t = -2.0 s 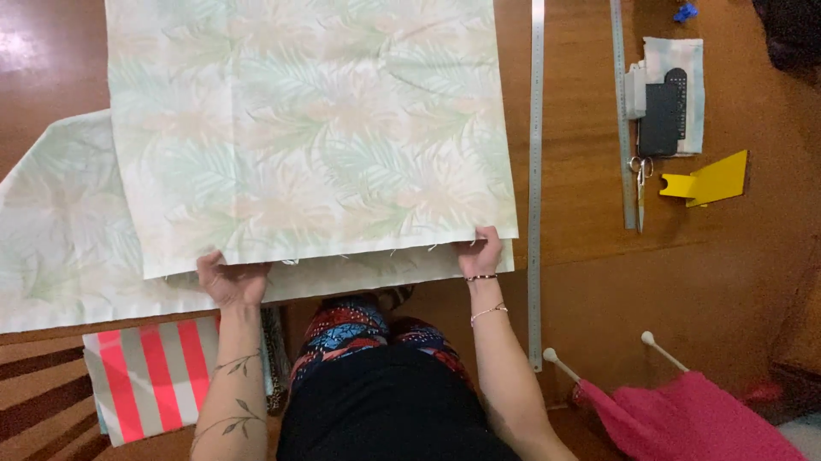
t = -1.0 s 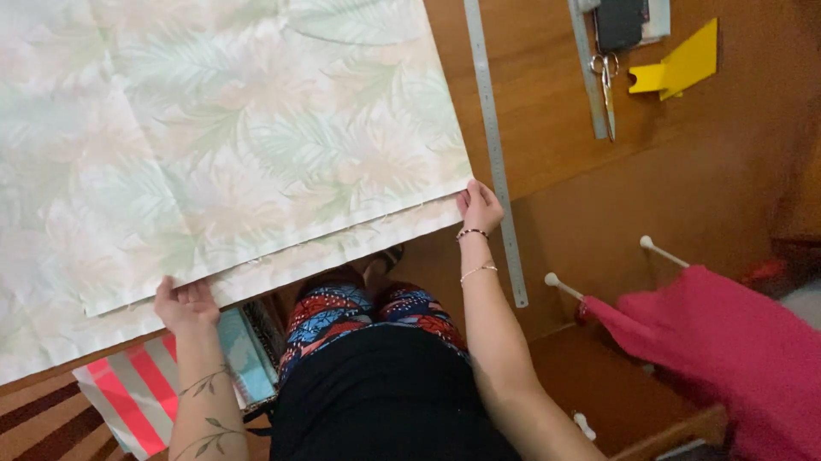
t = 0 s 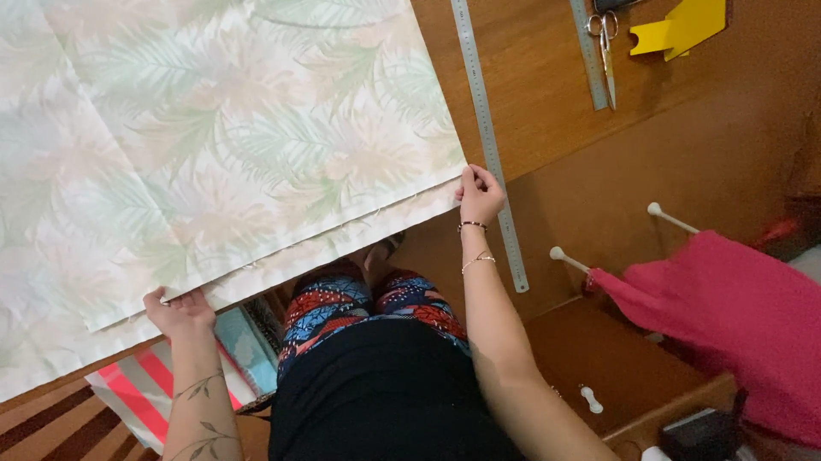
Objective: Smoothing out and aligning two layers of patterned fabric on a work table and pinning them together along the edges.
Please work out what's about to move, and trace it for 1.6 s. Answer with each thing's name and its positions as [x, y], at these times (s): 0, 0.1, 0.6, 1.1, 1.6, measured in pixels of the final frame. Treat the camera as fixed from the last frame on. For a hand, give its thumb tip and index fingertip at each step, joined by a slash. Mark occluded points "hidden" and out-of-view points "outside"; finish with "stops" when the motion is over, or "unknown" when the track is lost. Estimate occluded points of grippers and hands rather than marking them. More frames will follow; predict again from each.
pale leaf-print fabric: [231, 131] [231, 130] [227, 133] [204, 103] [197, 103]

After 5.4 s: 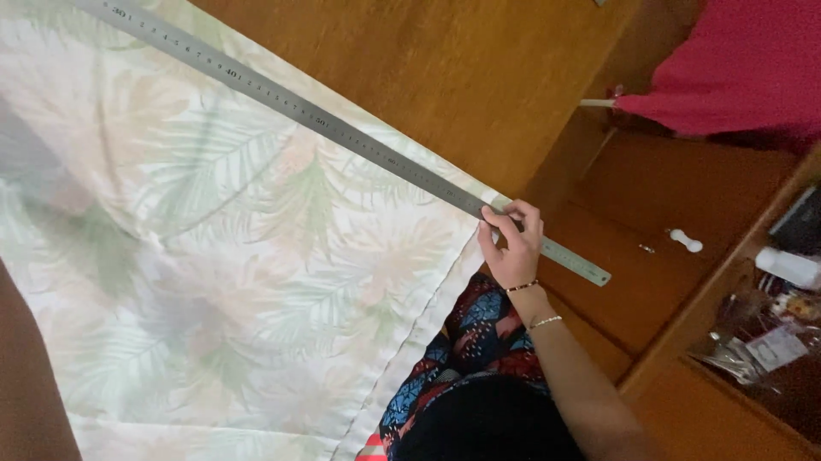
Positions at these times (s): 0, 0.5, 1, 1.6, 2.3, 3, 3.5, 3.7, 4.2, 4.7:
pale leaf-print fabric: [218, 243] [218, 243] [218, 243] [218, 243] [182, 279] [188, 280] [179, 277] [188, 274] [147, 273] [147, 273]
long steel ruler: [321, 122] [319, 121] [322, 119] [416, 116] [436, 127] stops
right hand: [483, 219]/[482, 213] [480, 218]/[479, 213] [489, 227]/[495, 201] [482, 177]/[491, 154] [491, 198]/[493, 192] [489, 192]/[490, 188] [491, 193]/[494, 187] [497, 193]/[495, 189] [471, 224]/[460, 201] [437, 231]/[460, 184]

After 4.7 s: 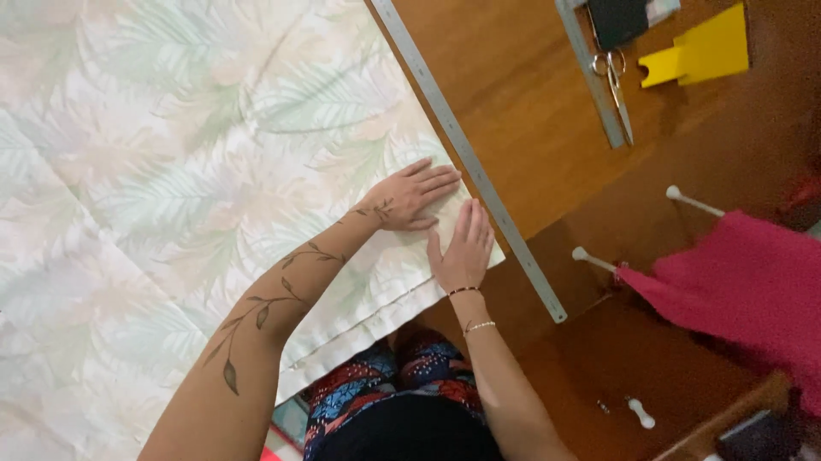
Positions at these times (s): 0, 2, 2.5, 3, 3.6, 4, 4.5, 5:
left hand: [436, 220]/[460, 185] outside outside outside outside outside outside outside

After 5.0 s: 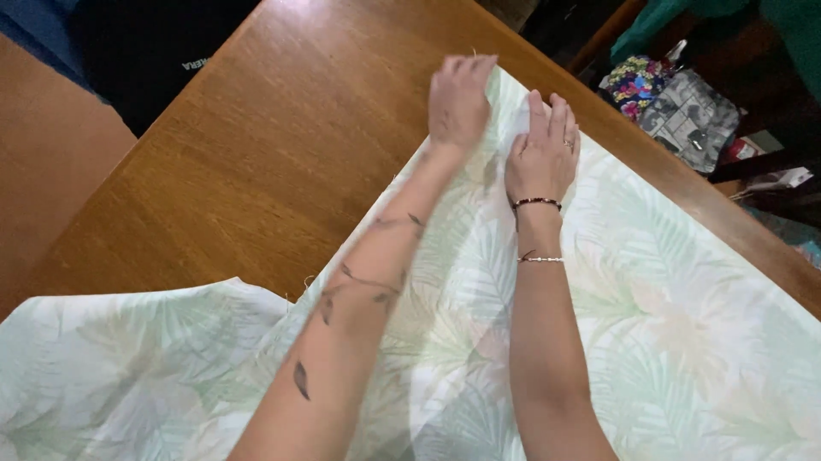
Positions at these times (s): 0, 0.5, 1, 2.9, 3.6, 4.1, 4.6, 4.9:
pale leaf-print fabric: [455, 339] [441, 316] [437, 319] [418, 393] stops
left hand: [471, 86]/[493, 57] [482, 61]/[506, 71] [486, 60]/[504, 67] [517, 257]/[517, 229] [528, 381]/[523, 296] [476, 299]/[471, 294] outside outside
right hand: [530, 136]/[533, 95] [521, 127]/[530, 92] [494, 124]/[519, 84] [422, 361]/[492, 303] outside outside outside outside

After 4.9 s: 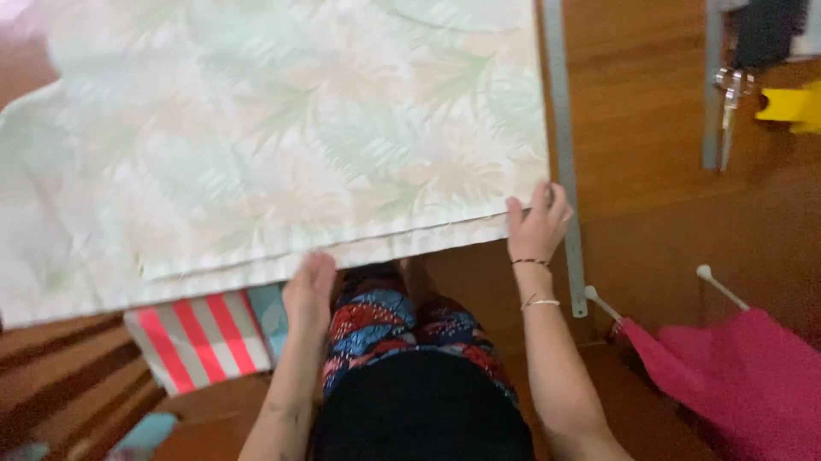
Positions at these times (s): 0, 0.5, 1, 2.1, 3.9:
pale leaf-print fabric: [295, 134] [286, 130] [310, 120] [304, 116] [280, 88]
left hand: [307, 257]/[313, 254] [196, 250]/[212, 263] [184, 245]/[197, 252] [184, 248]/[188, 247] [386, 212]/[379, 210]
right hand: [509, 200]/[542, 179] [513, 197]/[555, 179] [549, 193]/[553, 192] [548, 188]/[543, 191] [537, 188]/[541, 188]

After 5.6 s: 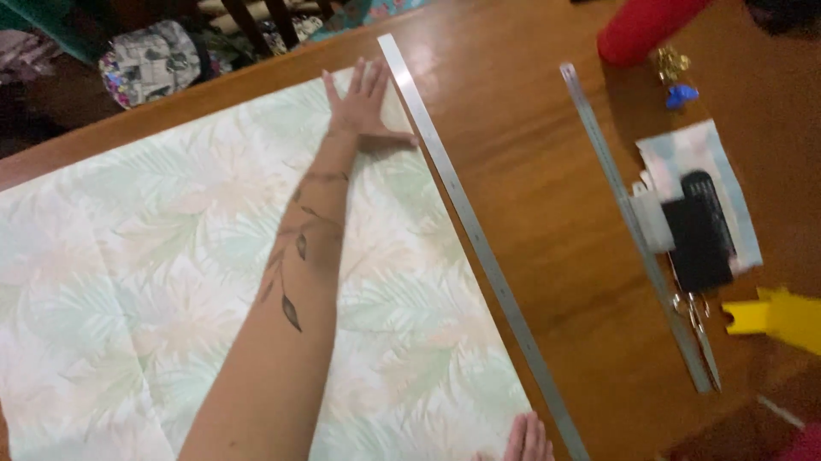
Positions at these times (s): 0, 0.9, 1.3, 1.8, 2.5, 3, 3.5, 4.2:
small clear plastic pin box: [650, 220] [650, 220] [650, 220] [654, 238] outside [441, 424] [403, 432] outside
translucent pin box cover: [650, 220] [650, 220] [650, 220] [651, 235] [479, 456] outside [484, 382] [484, 382]
left hand: [426, 143]/[388, 64] outside/[538, 437] outside/[545, 444] outside/[551, 439] [453, 444]/[464, 423] [442, 432]/[444, 406] [413, 438]/[407, 408] outside
right hand: [476, 448]/[521, 415] outside/[532, 425] [629, 276]/[664, 260] [645, 271]/[669, 257] outside outside [466, 445]/[464, 423] [414, 453]/[418, 435]

